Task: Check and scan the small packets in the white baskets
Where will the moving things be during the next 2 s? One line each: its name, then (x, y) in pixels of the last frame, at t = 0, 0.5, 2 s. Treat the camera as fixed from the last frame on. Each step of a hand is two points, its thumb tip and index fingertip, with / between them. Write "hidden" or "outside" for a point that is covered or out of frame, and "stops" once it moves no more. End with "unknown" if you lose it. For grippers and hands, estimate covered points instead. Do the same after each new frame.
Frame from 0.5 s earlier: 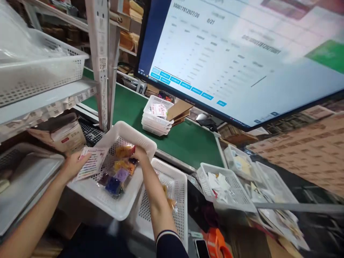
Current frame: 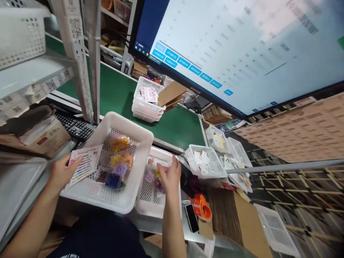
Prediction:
small orange-yellow packet: (119, 144) (119, 143) (154, 164)
right hand: (157, 161)/(169, 154) (121, 143)/(122, 140) (126, 155)/(123, 148)

